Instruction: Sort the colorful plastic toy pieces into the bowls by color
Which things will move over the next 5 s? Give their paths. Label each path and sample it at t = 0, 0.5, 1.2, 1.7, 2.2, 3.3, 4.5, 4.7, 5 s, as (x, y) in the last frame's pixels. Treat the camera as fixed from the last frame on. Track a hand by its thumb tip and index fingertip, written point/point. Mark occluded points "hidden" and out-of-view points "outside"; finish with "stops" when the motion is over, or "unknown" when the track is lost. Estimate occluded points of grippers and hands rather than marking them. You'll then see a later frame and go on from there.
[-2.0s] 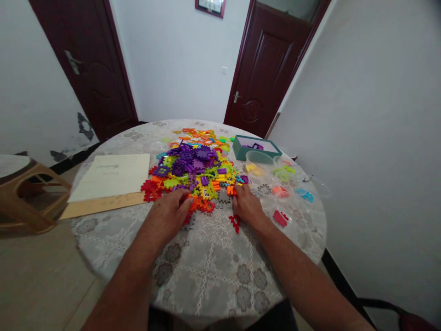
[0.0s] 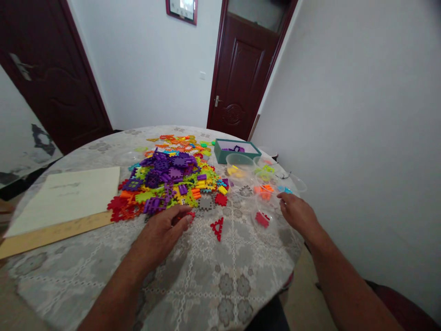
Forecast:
solid red toothed square: (220, 199) (220, 199) (217, 202) (214, 226) (218, 230) hidden (264, 219) stops
red toothed triangle: (217, 228) (217, 228) (217, 228) (217, 228) (220, 234) hidden (260, 224) stops
gray gear piece: (206, 202) (206, 202) (206, 202) (206, 202) (206, 202) (206, 202) (205, 207) (207, 207) (207, 211)
left hand: (192, 217)/(194, 211) (188, 214)/(190, 210) (112, 202)/(116, 201) (110, 203)/(114, 201) (118, 204)/(120, 202) (130, 202)/(132, 203) (130, 205)/(133, 205) (132, 207)/(136, 205) (135, 207)/(139, 206)
right hand: (283, 203)/(279, 198) (263, 198)/(260, 192) (221, 207)/(220, 202) (220, 217)/(212, 216) (217, 236)/(221, 228) (232, 214)/(226, 208) (206, 209)/(202, 204) (205, 214)/(204, 205) (206, 215)/(204, 207)

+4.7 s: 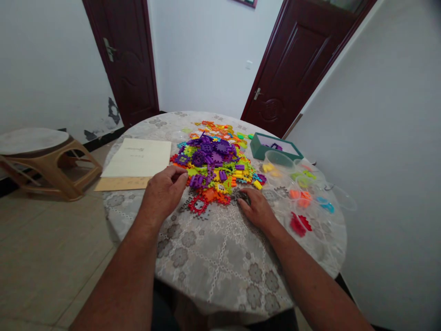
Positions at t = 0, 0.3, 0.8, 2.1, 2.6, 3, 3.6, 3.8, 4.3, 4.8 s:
gray gear piece: (241, 195) (242, 199) (278, 173) (282, 190) stops
lime green gear piece: hidden hidden hidden (242, 186) (223, 189) (204, 181) (208, 183) (209, 184) (218, 187) (223, 188)
red toothed frame piece: hidden hidden hidden (223, 200) (223, 200) (224, 201) (241, 194) (243, 192) (226, 194) (223, 197)
left hand: (187, 176)/(188, 176) (189, 177)/(190, 177) (188, 175)/(190, 175) (189, 178)/(191, 178) (216, 192)/(217, 188) (198, 180)/(200, 184) (201, 184)/(202, 186) (202, 184)/(203, 186) (216, 188)/(213, 192) (223, 189)/(217, 192)
right hand: (240, 200)/(239, 192) (241, 202)/(239, 194) (277, 180)/(277, 169) (240, 190)/(240, 183) (228, 195)/(227, 187) (226, 208)/(224, 200) (244, 194)/(244, 198) (247, 190)/(246, 187) (230, 197)/(230, 190) (226, 199)/(228, 197)

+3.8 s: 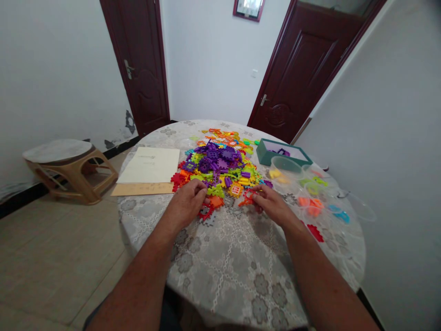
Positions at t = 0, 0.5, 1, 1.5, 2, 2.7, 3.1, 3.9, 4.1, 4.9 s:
lime green gear piece: (214, 189) (222, 193) (227, 194) (229, 188) (227, 194) (260, 222) (328, 172) (314, 184) (314, 184) hidden
red toothed frame piece: (248, 199) (230, 200) (227, 203) (242, 193) (315, 223) (312, 232) (312, 232) (312, 232) hidden hidden
orange toothed triangle: hidden hidden (252, 198) (252, 198) (252, 198) (252, 198) (252, 198) (246, 200) (247, 200) (232, 203)
left hand: (207, 190)/(208, 192) (220, 194)/(218, 198) (227, 195)/(221, 198) (226, 187)/(224, 190) (225, 191)/(222, 197) (257, 217)/(252, 221) (204, 172)/(201, 172) (201, 170)/(198, 171) (189, 170)/(187, 169) (204, 216)/(201, 205)
right hand: (252, 196)/(251, 193) (234, 203)/(235, 196) (230, 205)/(232, 202) (247, 195)/(245, 194) (322, 220)/(314, 216) (272, 228)/(266, 220) (339, 176)/(334, 169) (253, 204)/(245, 196) (251, 204)/(246, 200) (230, 201)/(229, 199)

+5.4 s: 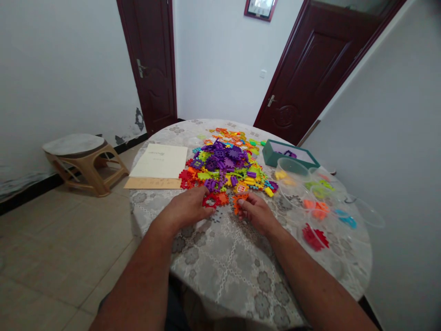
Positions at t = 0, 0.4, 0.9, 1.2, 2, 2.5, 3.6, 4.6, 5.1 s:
orange toothed triangle: (240, 202) (244, 192) (241, 192) (241, 192) (248, 194) (311, 190) (317, 207) (317, 207) hidden
red ring gear: (211, 201) (218, 196) (226, 188) (224, 193) (237, 191) (241, 194) (325, 221) (319, 237) (319, 237)
gray gear piece: (240, 204) (240, 204) (240, 204) (240, 204) (240, 204) (240, 204) (240, 204) (238, 207) (241, 218)
left hand: (215, 209)/(211, 201) (229, 192)/(229, 191) (224, 188)/(228, 188) (222, 185)/(225, 187) (237, 191)/(237, 190) (241, 190)/(240, 191) (217, 185)/(215, 191) (212, 203)/(219, 196) (225, 208)/(230, 204)
right hand: (238, 200)/(238, 201) (251, 199)/(244, 193) (245, 201)/(240, 192) (242, 201)/(239, 191) (243, 203)/(242, 190) (317, 197)/(311, 189) (331, 220)/(323, 212) (239, 210)/(238, 203) (248, 227)/(248, 225)

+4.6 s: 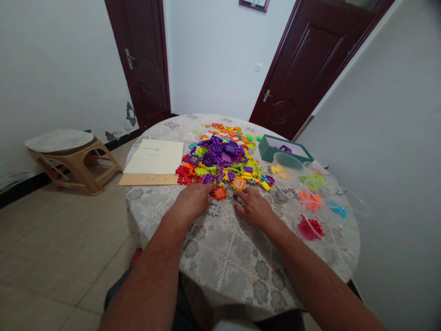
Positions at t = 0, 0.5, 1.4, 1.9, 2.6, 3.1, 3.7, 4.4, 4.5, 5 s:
gray gear piece: (235, 201) (239, 211) (250, 204) (295, 185) (285, 194) (285, 194) hidden hidden hidden hidden
gray perforated square piece: (214, 210) (214, 210) (214, 210) (214, 210) (214, 206) (225, 207) (237, 201) (289, 189) stops
left hand: (210, 198)/(217, 191) (223, 203)/(228, 198) (243, 208)/(247, 206) (199, 195)/(199, 191) (203, 210)/(206, 203) (219, 210)/(222, 203) (231, 204)/(227, 201) (206, 183)/(207, 185) (205, 184)/(207, 186) (217, 200)/(222, 194)
right hand: (237, 204)/(236, 198) (245, 220)/(245, 218) (250, 207)/(248, 201) (301, 185)/(299, 177) (221, 215)/(220, 207) (225, 214)/(226, 212) (235, 207)/(234, 208) (295, 181)/(294, 173) (276, 185)/(273, 177) (247, 189)/(247, 192)

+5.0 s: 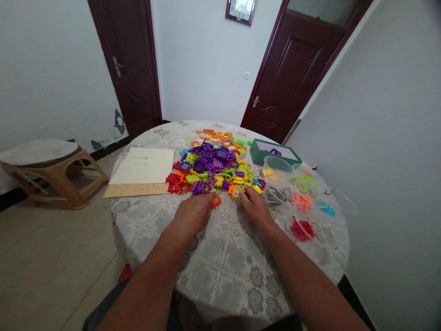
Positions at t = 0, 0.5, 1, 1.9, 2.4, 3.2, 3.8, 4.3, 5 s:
yellow toothed square with white center: (236, 192) (237, 195) (234, 193) (278, 166) hidden hidden hidden hidden hidden
solid orange toothed square: (215, 200) (217, 198) (220, 194) (217, 204) (226, 203) (269, 211) (312, 193) (304, 201) (304, 201)
left hand: (209, 207)/(214, 201) (214, 204)/(214, 205) (218, 190)/(218, 193) (211, 203)/(219, 194) (225, 199)/(227, 191) (240, 199)/(238, 195) (188, 170)/(186, 168) (191, 173)/(191, 171) (198, 191)/(195, 177)
right hand: (239, 194)/(239, 197) (241, 196)/(240, 192) (239, 193)/(237, 195) (284, 166)/(282, 166) (274, 169)/(270, 168) (281, 207)/(277, 207) (321, 190)/(317, 189) (246, 203)/(236, 194) (237, 194)/(237, 200)

